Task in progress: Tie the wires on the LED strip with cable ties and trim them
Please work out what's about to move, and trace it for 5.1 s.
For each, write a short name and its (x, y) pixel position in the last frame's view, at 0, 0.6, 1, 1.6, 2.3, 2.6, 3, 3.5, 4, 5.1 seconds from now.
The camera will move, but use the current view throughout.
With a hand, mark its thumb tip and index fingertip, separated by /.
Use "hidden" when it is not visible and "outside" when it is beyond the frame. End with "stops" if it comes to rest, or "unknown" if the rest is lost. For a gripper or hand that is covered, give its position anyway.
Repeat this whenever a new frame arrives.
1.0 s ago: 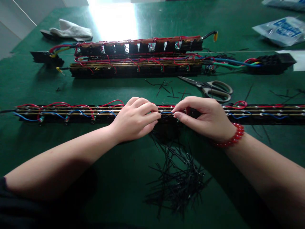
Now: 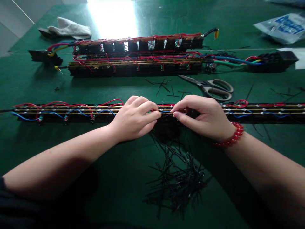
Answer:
long black LED strip with red and blue wires: (164, 113) (164, 113) (164, 113) (164, 113) (163, 113) (163, 112) (161, 111) (158, 112) stops
left hand: (155, 119)/(158, 116) (155, 119)/(158, 116) (152, 109)/(155, 105) (147, 104)/(151, 105) (147, 103)/(152, 103) (146, 101)/(152, 103) (147, 102)/(149, 105) (145, 103)/(148, 105) (146, 102)/(152, 101) (149, 98)/(149, 95)
right hand: (174, 114)/(173, 116) (174, 113)/(173, 116) (175, 112)/(173, 115) (176, 105)/(178, 107) (174, 110)/(174, 111) (175, 108)/(176, 110) (172, 106)/(172, 110) (164, 115)/(164, 119) (159, 114)/(159, 115) (158, 108)/(158, 109)

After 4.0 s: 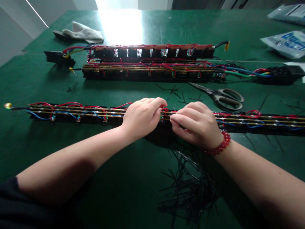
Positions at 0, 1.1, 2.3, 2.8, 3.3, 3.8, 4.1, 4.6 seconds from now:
left hand: (158, 107)/(163, 107) (162, 104)/(162, 101) (163, 110)/(167, 112) stops
right hand: (172, 120)/(171, 122) (170, 115)/(169, 115) (171, 116)/(171, 116) (171, 116)/(171, 116) (171, 116)/(171, 116) stops

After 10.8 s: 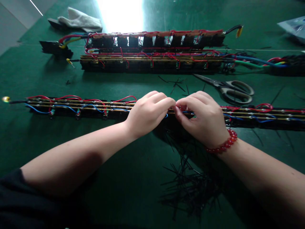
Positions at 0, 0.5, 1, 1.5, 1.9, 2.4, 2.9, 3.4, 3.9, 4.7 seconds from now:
left hand: (168, 103)/(172, 107) (172, 107)/(172, 108) (167, 104)/(171, 109) (167, 105)/(171, 107) (167, 106)/(171, 108) (169, 105)/(171, 107) (167, 105)/(170, 108) (166, 105)/(167, 108) (167, 104)/(169, 106) (165, 96)/(168, 98)
right hand: (176, 106)/(176, 109) (176, 107)/(176, 110) (176, 108)/(175, 111) (178, 108)/(178, 114) (177, 110)/(176, 113) (177, 109)/(174, 109) (179, 105)/(175, 108) (184, 104)/(180, 106) (184, 100)/(184, 97) (175, 107)/(169, 106)

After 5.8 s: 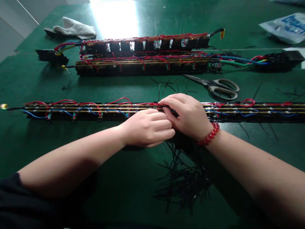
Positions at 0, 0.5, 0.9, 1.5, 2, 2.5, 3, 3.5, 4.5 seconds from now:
left hand: (167, 133)/(167, 133) (162, 136)/(168, 136) (160, 136)/(167, 135) (165, 119)/(176, 120) (161, 108)/(169, 106) (163, 111)/(168, 101) (160, 113)/(168, 102) stops
right hand: (165, 107)/(159, 106) (165, 107)/(158, 106) (166, 107)/(159, 106) (168, 105)/(162, 106) (166, 113)/(165, 114) (167, 108)/(166, 110) (168, 107)/(167, 105) (167, 106)/(169, 106) (171, 102)/(168, 102)

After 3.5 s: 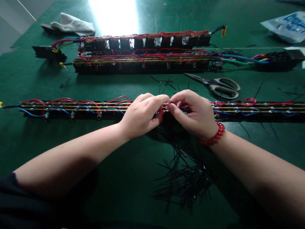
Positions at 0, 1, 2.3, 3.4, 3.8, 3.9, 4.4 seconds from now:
left hand: (159, 110)/(168, 102) (160, 110)/(168, 101) (152, 111)/(160, 103) (153, 114)/(161, 107) (154, 112)/(163, 109) (154, 112)/(164, 109) (155, 114)/(161, 114)
right hand: (168, 105)/(169, 105) (171, 101)/(168, 100) (173, 95)/(176, 92) (169, 100)/(167, 99) (167, 102)/(163, 103) stops

